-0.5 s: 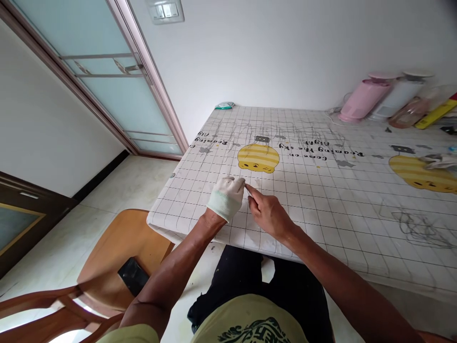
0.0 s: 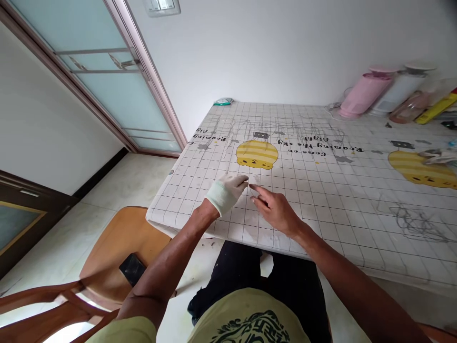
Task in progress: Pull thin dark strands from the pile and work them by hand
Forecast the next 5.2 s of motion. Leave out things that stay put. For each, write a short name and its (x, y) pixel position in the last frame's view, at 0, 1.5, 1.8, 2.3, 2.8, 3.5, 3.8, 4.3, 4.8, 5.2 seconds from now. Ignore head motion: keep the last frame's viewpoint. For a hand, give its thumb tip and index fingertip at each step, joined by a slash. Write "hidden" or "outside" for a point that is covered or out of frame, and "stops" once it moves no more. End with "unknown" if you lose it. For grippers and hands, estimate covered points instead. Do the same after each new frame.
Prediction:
thin dark wire strand: (248, 185) (261, 200) (261, 200) (261, 198) (261, 204) (264, 204) (263, 203) (258, 188) (260, 176) (246, 159)
left hand: (243, 183)/(246, 181) (256, 190)/(258, 195) (257, 191)/(259, 197) (258, 190)/(259, 196) (254, 187)/(256, 192) (250, 181)/(251, 185) (252, 183)/(253, 189) (246, 161)/(247, 173) (219, 169)/(224, 174) (230, 180)/(234, 184)
right hand: (252, 199)/(248, 186) (264, 206)/(258, 203) (265, 207)/(258, 201) (266, 212)/(262, 201) (271, 225)/(260, 221) (276, 223)/(269, 224) (272, 217)/(269, 217) (262, 192)/(270, 201) (260, 176)/(266, 183) (244, 159)/(251, 164)

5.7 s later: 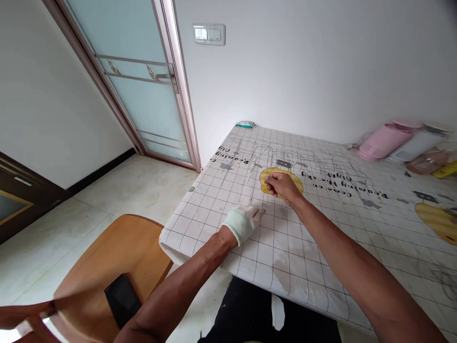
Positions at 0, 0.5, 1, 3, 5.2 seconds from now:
thin dark wire strand: (264, 181) (254, 175) (252, 170) hidden hidden
left hand: (259, 213)/(262, 216) (257, 211)/(258, 215) (259, 209)/(256, 216) (255, 209)/(255, 209) (250, 208)/(249, 206)
right hand: (263, 178)/(267, 183) (252, 170)/(257, 170) (253, 164)/(257, 168) (282, 213)/(288, 221) outside

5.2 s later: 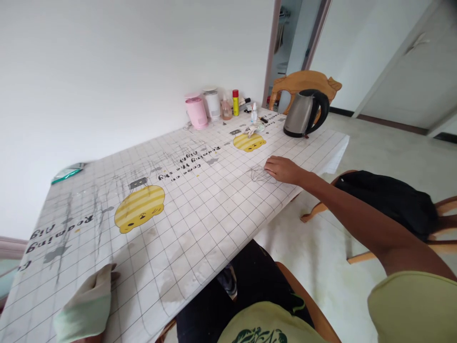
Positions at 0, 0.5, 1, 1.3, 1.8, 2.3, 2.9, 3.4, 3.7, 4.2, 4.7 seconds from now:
thin dark wire strand: (264, 171) (267, 158) (260, 157) (212, 180) (163, 211) (159, 209) (165, 213) (163, 206) (164, 204) (163, 210) (171, 207)
left hand: (111, 274)/(115, 268) (113, 273)/(117, 270) (114, 261)/(121, 258) (148, 218)/(154, 214) (155, 211)/(163, 207) (151, 214)/(158, 211) (170, 215)/(174, 215) (155, 213)/(164, 212) (151, 212)/(160, 210) (156, 212)/(166, 212) (162, 220)/(170, 208)
right hand: (267, 170)/(268, 174) (268, 154)/(269, 154) (256, 149)/(261, 152) (208, 176)/(215, 178) (159, 213)/(168, 213) (161, 209)/(162, 209) (160, 213)/(158, 213) (164, 204)/(163, 207) (165, 202)/(167, 203) (163, 206)/(166, 210) (168, 213)/(169, 214)

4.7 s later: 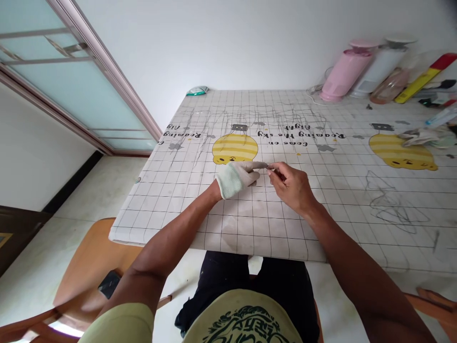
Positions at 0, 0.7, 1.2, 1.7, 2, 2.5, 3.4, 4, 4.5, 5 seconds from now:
thin dark wire strand: (271, 169) (267, 170) (268, 165) (267, 169) (263, 165) (263, 166) (258, 170) (257, 170) (259, 173) (253, 168)
left hand: (255, 173)/(264, 167) (253, 179)/(262, 175) (246, 152)/(252, 156) (263, 169)/(269, 169) (252, 160)/(259, 160) (251, 159)/(257, 163) (243, 160)/(251, 164) (241, 157)/(247, 157) (242, 160)/(249, 162) (246, 166)/(253, 167)
right hand: (269, 172)/(266, 173) (271, 172)/(271, 178) (277, 166)/(276, 171) (268, 170)/(268, 173) (275, 167)/(268, 174) (272, 170)/(273, 179) (266, 177)/(266, 183) (262, 180)/(265, 184) (267, 184)/(265, 185) (250, 171)/(257, 180)

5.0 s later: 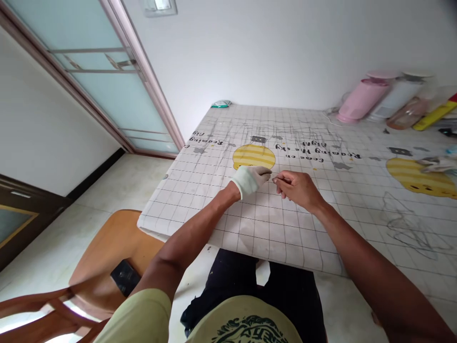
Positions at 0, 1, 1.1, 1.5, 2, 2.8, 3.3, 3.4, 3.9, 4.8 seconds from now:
thin dark wire strand: (273, 176) (246, 150) (246, 150) (246, 155) hidden hidden hidden hidden hidden hidden
thin dark wire strand: hidden hidden hidden hidden hidden (409, 205) (414, 196) (427, 191) (347, 169) (303, 170)
left hand: (266, 174)/(272, 175) (230, 206)/(236, 200) (229, 206)/(236, 200) (229, 205)/(236, 200) (227, 202)/(232, 198) (229, 200)/(229, 196) (230, 200)/(229, 196) (230, 200)/(229, 196) (317, 176)/(311, 170) (294, 165)/(293, 170)
right hand: (271, 179)/(277, 188) (247, 143)/(249, 146) (246, 143)/(248, 145) (243, 148)/(248, 147) (263, 169)/(266, 175) (417, 206)/(410, 207) (418, 194)/(416, 196) (433, 190)/(430, 192) (353, 170)/(356, 172) (324, 165)/(309, 173)

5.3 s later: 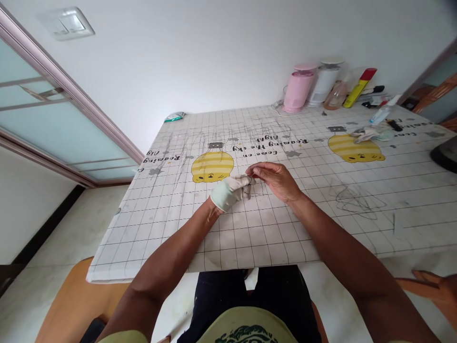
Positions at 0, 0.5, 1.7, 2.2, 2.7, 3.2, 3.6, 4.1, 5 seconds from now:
thin dark wire strand: (251, 176) (254, 168) (249, 178) (252, 176) (253, 174) (257, 166) (250, 173) (247, 173) (246, 187)
left hand: (253, 177)/(251, 184) (236, 160)/(243, 167) (241, 183)/(249, 177) (240, 185)/(250, 178) (244, 183)/(250, 176) (234, 162)/(241, 166) (243, 172)/(246, 177) (242, 172)/(248, 177) (238, 180)/(243, 182)
right hand: (254, 170)/(248, 172) (260, 168)/(257, 170) (254, 182)/(252, 184) (256, 177)/(257, 182) (259, 172)/(258, 177) (267, 166)/(266, 169) (258, 174)/(255, 178) (254, 171)/(250, 176) (249, 192)/(250, 196)

